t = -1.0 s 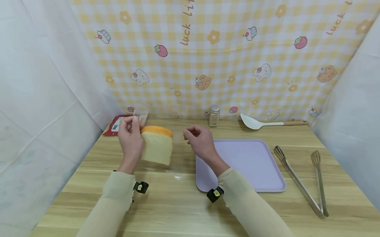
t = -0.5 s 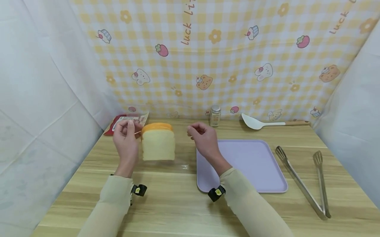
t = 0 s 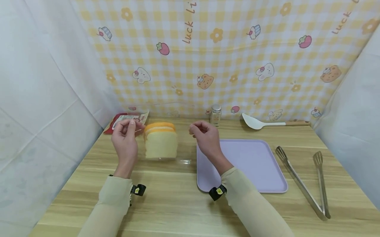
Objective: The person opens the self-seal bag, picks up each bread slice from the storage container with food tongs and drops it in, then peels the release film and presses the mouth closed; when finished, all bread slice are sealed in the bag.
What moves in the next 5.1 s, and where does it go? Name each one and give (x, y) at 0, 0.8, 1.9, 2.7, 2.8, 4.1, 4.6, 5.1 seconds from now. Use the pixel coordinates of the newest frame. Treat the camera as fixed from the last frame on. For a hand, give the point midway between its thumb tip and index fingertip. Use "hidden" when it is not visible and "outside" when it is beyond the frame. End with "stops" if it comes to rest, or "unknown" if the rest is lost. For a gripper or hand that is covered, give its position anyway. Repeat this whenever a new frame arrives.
clear self-seal bag with bread slices: (163, 138) (165, 138) (158, 141) (157, 151) (157, 151) (161, 148) stops
left hand: (130, 121) (132, 119) (135, 118) (135, 119) (134, 120) (138, 123) (139, 124) (141, 123)
right hand: (188, 126) (189, 127) (156, 125) (134, 120) (134, 120) (135, 122) stops

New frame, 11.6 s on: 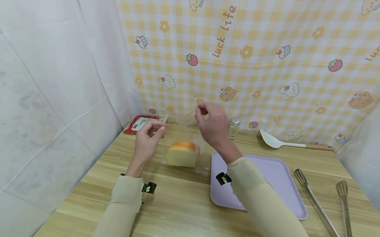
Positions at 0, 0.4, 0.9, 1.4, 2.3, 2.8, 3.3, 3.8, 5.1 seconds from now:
thin translucent release film strip: (189, 117) (198, 112) (207, 109) (217, 109) (237, 105) (245, 105) (251, 108) (255, 108) hidden
right hand: (195, 108) (207, 105) (220, 101) (236, 98) (259, 96) (272, 94) (287, 92) (296, 93) (341, 173)

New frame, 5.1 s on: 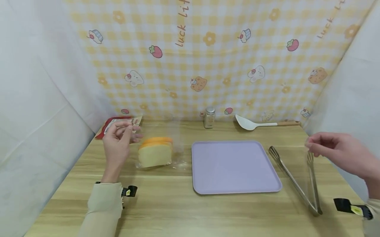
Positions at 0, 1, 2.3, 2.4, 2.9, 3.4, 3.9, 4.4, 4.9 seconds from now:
left hand: (128, 125) (128, 124) (126, 125) (126, 124) (124, 122) (119, 120) (114, 120) stops
right hand: (305, 144) (279, 162) (175, 122) (173, 121) (177, 116) (180, 110) stops

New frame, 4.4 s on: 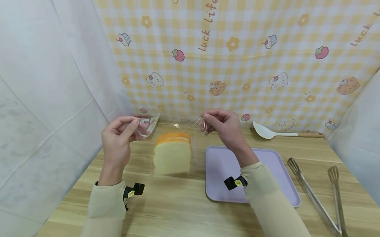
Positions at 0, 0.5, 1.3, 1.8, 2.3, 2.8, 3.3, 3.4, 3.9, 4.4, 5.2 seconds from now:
left hand: (136, 120) (135, 120) (139, 121) (139, 122) (139, 125) (136, 125) (129, 125) (129, 125) (129, 126) (131, 128) (135, 129)
right hand: (201, 117) (201, 116) (205, 114) (208, 116) (212, 118) (211, 121) (204, 125) (203, 124) (203, 117) (205, 117) (207, 111)

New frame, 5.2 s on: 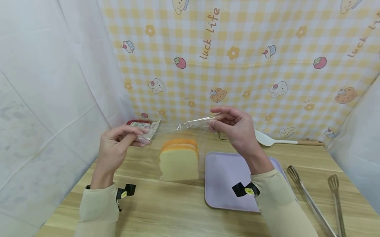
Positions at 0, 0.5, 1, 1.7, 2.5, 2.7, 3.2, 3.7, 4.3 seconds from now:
clear self-seal bag with bread slices: (179, 153) (178, 152) (205, 151) (194, 153) (191, 151) (187, 151) (171, 148) (167, 148) (163, 154)
left hand: (136, 134) (136, 134) (141, 129) (146, 134) (151, 141) (148, 138) (133, 124) (137, 125) (146, 128)
right hand: (208, 118) (206, 117) (204, 116) (197, 116) (196, 112) (197, 112) (196, 114) (197, 121) (173, 125)

